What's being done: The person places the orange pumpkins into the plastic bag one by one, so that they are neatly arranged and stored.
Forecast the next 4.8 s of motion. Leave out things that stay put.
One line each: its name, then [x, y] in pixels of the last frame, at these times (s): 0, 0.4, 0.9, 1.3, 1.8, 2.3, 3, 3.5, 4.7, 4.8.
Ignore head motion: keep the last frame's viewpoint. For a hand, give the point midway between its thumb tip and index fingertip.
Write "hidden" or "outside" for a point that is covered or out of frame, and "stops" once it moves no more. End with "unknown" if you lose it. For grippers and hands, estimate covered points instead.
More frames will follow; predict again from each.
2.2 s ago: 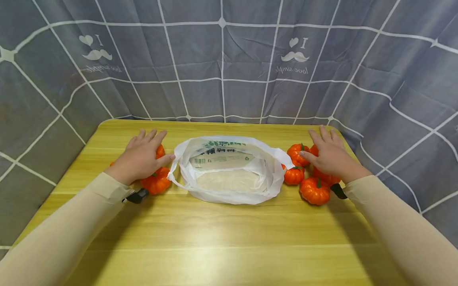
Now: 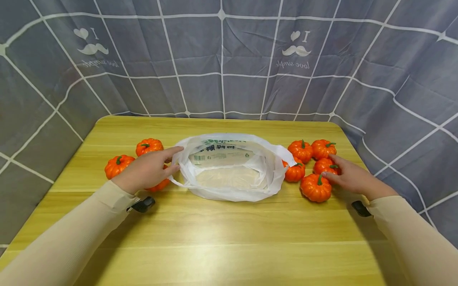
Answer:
orange pumpkin: [326, 169] [326, 169] [327, 166] [328, 150] [294, 142] [226, 161] [206, 154] stops
right hand: [324, 164] [323, 166] [324, 162] [325, 145] [288, 138] [221, 159] [201, 151] [203, 155] [211, 157] [217, 158]

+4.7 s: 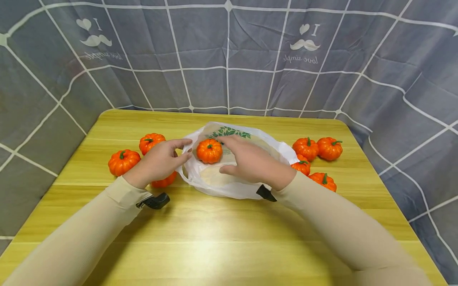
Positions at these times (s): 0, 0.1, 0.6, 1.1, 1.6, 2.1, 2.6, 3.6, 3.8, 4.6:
orange pumpkin: [323, 184] [323, 184] [323, 184] [323, 184] [319, 185] [319, 185] [321, 177] [303, 178] [299, 180] [293, 180]
right hand: [216, 154] [222, 155] [288, 150] [315, 174] [312, 185] [312, 185] [311, 176] [292, 178] [289, 179] [285, 179]

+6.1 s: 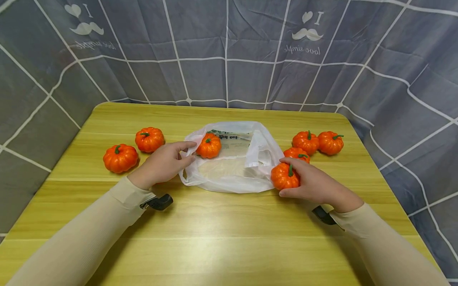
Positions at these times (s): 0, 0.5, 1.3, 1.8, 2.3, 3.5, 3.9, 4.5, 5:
orange pumpkin: [286, 177] [284, 177] [281, 177] [280, 178] [278, 177] [261, 175] [258, 176] [257, 177] [255, 178]
left hand: [193, 152] [194, 153] [197, 154] [199, 154] [198, 154] [201, 155] [200, 155] [202, 156] [204, 162]
right hand: [278, 177] [276, 177] [273, 178] [272, 178] [270, 178] [254, 176] [250, 176] [249, 177] [247, 178]

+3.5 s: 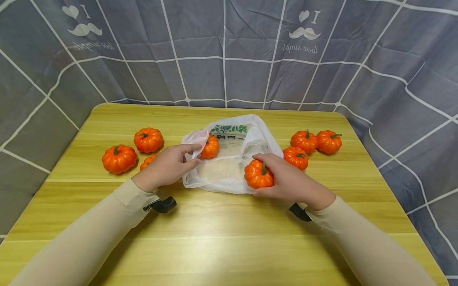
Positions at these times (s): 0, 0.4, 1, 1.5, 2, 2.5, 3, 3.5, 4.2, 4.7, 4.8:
orange pumpkin: [259, 174] [256, 175] [255, 176] [253, 177] [253, 174] [248, 164] [230, 149] [232, 136] [228, 143] [231, 145] [233, 145]
left hand: [199, 154] [199, 155] [200, 156] [202, 161] [201, 159] [199, 154] [196, 151] [192, 147] stops
right hand: [252, 175] [249, 175] [248, 177] [246, 178] [245, 175] [241, 164] [223, 147] [225, 135] [223, 141] [230, 141] [231, 140]

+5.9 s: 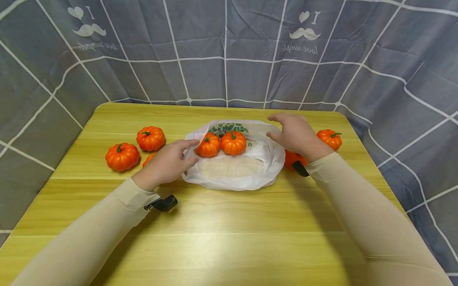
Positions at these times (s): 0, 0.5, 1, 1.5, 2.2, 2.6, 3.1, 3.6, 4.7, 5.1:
red-orange pumpkin: [294, 160] [294, 160] [294, 160] [294, 160] [294, 160] [294, 160] [294, 157] [295, 160] [286, 138] [265, 137]
right hand: [266, 126] [279, 127] [298, 120] [299, 132] [291, 146] [289, 146] [285, 155] [286, 158] [280, 136] [257, 134]

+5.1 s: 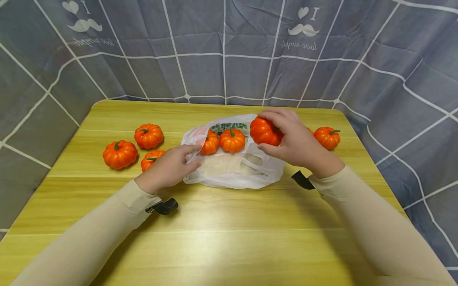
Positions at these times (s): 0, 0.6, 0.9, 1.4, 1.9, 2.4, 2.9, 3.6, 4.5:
white plastic bag: [233, 154] [233, 154] [232, 154] [232, 154] [231, 152] [230, 154] [230, 152] [229, 147] [226, 147]
red-orange pumpkin: [266, 132] [237, 145] [236, 151] [239, 156] [235, 164] [240, 154] [249, 142] [247, 136] [247, 137]
left hand: [199, 154] [198, 154] [197, 155] [197, 156] [200, 163] [193, 154] [193, 152] [192, 148] [188, 143]
right hand: [256, 131] [228, 147] [226, 153] [230, 156] [227, 166] [233, 157] [244, 142] [247, 133] [248, 135]

